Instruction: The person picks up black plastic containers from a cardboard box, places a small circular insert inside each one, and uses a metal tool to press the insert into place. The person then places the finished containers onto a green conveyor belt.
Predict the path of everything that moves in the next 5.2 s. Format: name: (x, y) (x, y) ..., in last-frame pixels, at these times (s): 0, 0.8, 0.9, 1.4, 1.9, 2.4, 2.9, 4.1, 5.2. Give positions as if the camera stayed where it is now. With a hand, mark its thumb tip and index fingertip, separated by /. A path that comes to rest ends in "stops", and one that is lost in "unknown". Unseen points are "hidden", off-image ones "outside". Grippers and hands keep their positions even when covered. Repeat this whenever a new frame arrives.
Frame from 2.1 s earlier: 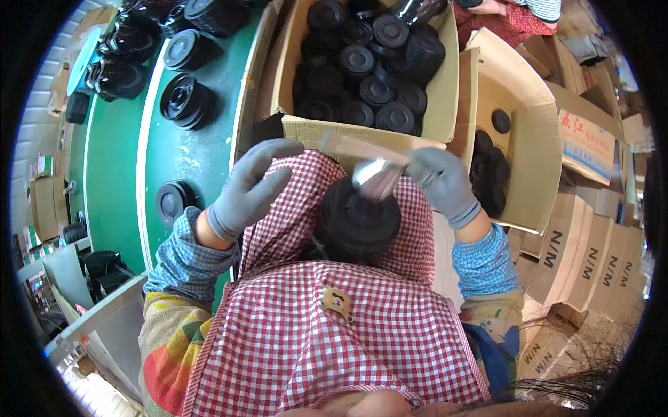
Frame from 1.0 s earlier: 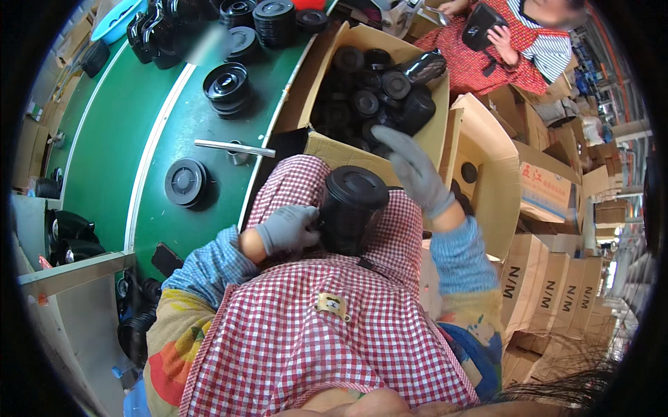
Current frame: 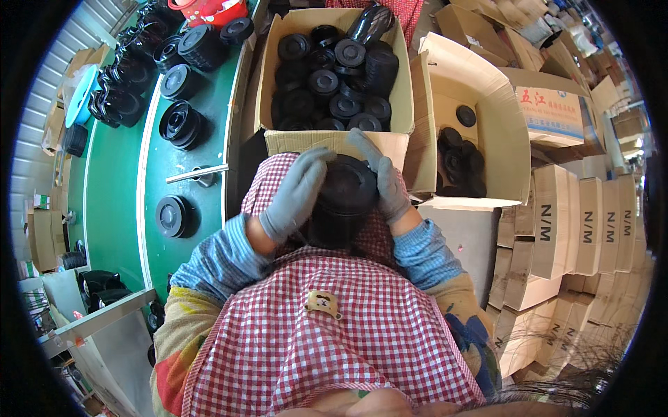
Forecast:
black plastic thermos jug: (340, 202) (331, 206) (331, 206) (289, 195) (304, 195) (345, 230) (356, 227) (359, 190) (336, 216)
left hand: (329, 174)/(336, 158) (264, 135)/(289, 129) (271, 147)/(291, 133) (242, 192)/(251, 171) (251, 199)/(245, 172) (234, 190)/(285, 141) (215, 156)/(281, 116) (327, 238)/(305, 152) (331, 245)/(326, 192)
right hand: (385, 161)/(356, 137) (399, 176)/(384, 135) (396, 174)/(382, 135) (387, 182)/(385, 152) (331, 240)/(364, 167) (389, 258)/(423, 182) (414, 264)/(447, 181) (433, 205)/(410, 168) (354, 172)/(324, 173)

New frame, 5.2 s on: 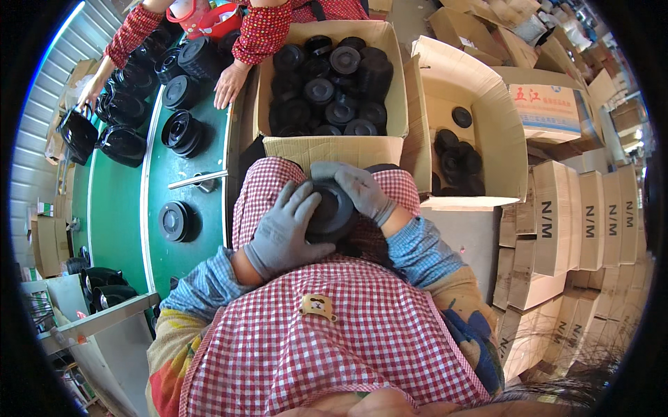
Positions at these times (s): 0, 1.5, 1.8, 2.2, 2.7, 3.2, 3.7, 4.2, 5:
black plastic thermos jug: (330, 215) (327, 238) (319, 224) (324, 219) (323, 207) (320, 212) (329, 235) (318, 229) (330, 214)
left hand: (327, 244)/(320, 193) (346, 220)/(351, 198) (356, 203)/(346, 196) (352, 191)/(356, 195) (369, 186)/(367, 187) (360, 197)/(354, 195) (311, 236)/(313, 189) (302, 200)/(314, 181) (324, 224)/(329, 187)
right hand: (345, 172)/(318, 175) (345, 271)/(309, 243) (314, 268)/(288, 241) (344, 254)/(306, 232) (334, 245)/(305, 220) (314, 255)/(284, 232) (342, 242)/(347, 190) (350, 220)/(345, 191) (338, 227)/(336, 180)

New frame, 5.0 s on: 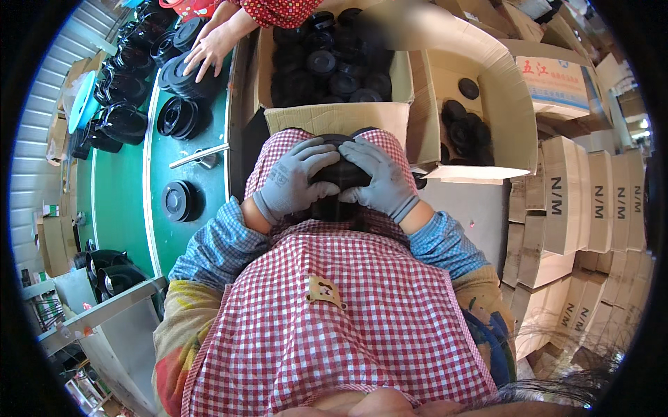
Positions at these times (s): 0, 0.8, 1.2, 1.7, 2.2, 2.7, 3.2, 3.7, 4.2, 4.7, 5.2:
black plastic thermos jug: (336, 182) (360, 170) (298, 178) (111, 177) (111, 157) (110, 150) stops
black plastic thermos jug: hidden (105, 260) (105, 260) (105, 260) (105, 260) (100, 264) (76, 164) (312, 169) (327, 187) (312, 184) (320, 135)
left hand: (330, 193)/(334, 154) (275, 188)/(282, 208) (251, 200)/(273, 201) (122, 198)/(119, 194) (108, 161)/(107, 170) (100, 251)/(97, 254) (84, 186)/(71, 181) (278, 183)/(282, 176) (287, 190)/(296, 182) (242, 197)/(237, 164) (272, 207)/(273, 183)
right hand: (344, 196)/(341, 148) (400, 152)/(387, 130) (347, 159)/(322, 117) (325, 129)/(318, 121) (359, 141)/(353, 133) (354, 144)/(348, 134) (335, 150)/(330, 137) (371, 147)/(367, 118) (366, 176)/(363, 146) (343, 181)/(344, 144) (368, 104)/(347, 93)

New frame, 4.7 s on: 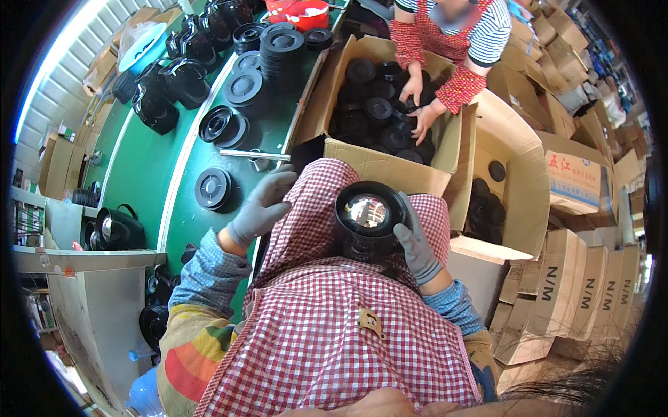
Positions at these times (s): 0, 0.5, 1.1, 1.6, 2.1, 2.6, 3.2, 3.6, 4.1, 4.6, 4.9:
black plastic thermos jug: (368, 220) (388, 183) (425, 117) (431, 115) (464, 13) stops
pair of black thermos jugs: (115, 230) (115, 230) (115, 230) (115, 230) (115, 230) (115, 230) (113, 197) (227, 100) (388, 111) (383, 115) (382, 140)
left hand: (292, 209)/(298, 177) (313, 228)/(320, 206) (306, 221)/(315, 203) (303, 218)/(312, 203) (228, 182)/(224, 163) (104, 230)/(98, 236) (92, 203)/(88, 200) (182, 80)/(190, 68) (387, 96)/(385, 97) (383, 105)/(378, 103) (389, 135)/(383, 130)
right hand: (397, 225)/(397, 193) (431, 166)/(414, 150) (470, 108)/(461, 92) (464, 99)/(464, 87) (461, 98)/(454, 91) (415, 168)/(409, 166) (392, 176)/(388, 169) (390, 177)/(385, 167) (392, 190)/(388, 181) (388, 185)/(382, 177) (392, 183)/(384, 176)

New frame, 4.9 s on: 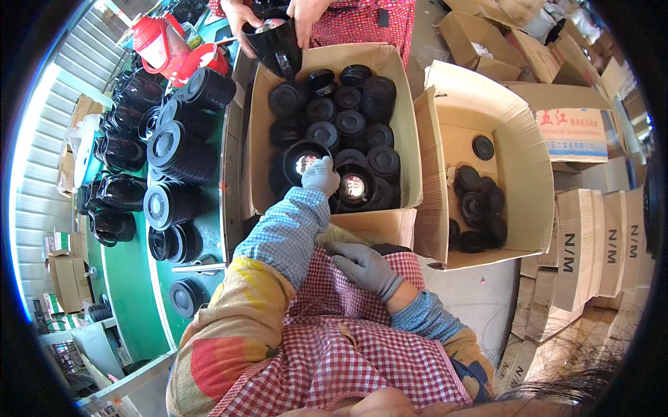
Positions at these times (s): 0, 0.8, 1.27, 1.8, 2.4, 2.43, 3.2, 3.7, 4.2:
black plastic thermos jug: hidden hidden (123, 364) (132, 373) (116, 353) (113, 347) (295, 332) (319, 340) (319, 329)
left hand: (334, 171)/(328, 166) (316, 196)/(310, 187) (115, 314)/(114, 321) (139, 350)/(137, 357) (116, 321)/(113, 323) (110, 316)/(107, 314) (301, 348)/(308, 346) (306, 349)/(318, 351) (292, 289)/(307, 285)
right hand: (335, 260)/(329, 245) (337, 254)/(332, 240) (353, 239)/(347, 229) (343, 253)/(342, 241) (331, 254)/(330, 241) (330, 254)/(328, 241) (351, 290)/(340, 262) (353, 291)/(343, 272) (361, 337)/(356, 319)

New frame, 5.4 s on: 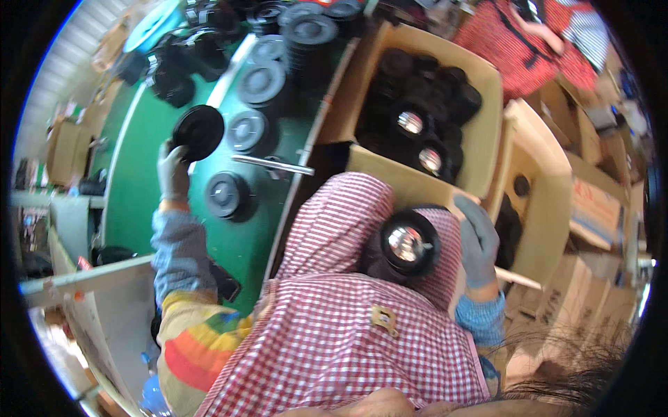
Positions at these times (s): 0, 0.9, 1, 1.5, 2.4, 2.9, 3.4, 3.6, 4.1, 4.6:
black plastic thermos jug: (402, 248) (398, 256) (398, 255) (398, 255) (398, 257) (396, 253) (399, 248) (388, 251) (401, 243) (400, 246)
round black plastic base cap: (198, 132) (408, 243) (407, 242) (408, 238) (404, 237) (400, 234) (405, 235) (395, 238) (403, 236) (407, 238)
left hand: (188, 150)/(190, 137) (405, 223)/(414, 226) (401, 225)/(411, 227) (400, 234)/(408, 228) (401, 249)/(411, 230) (403, 250)/(412, 232) (397, 218)/(409, 210) (403, 205)/(408, 197) (427, 197)/(421, 192) (434, 219)/(436, 214)
right hand: (460, 222)/(458, 201) (425, 238)/(418, 239) (423, 237)/(418, 239) (421, 230)/(414, 231) (414, 223)/(413, 197) (408, 217)/(404, 193) (423, 221)/(424, 187) (396, 245)/(401, 198) (355, 283)/(340, 236) (407, 263)/(387, 232)

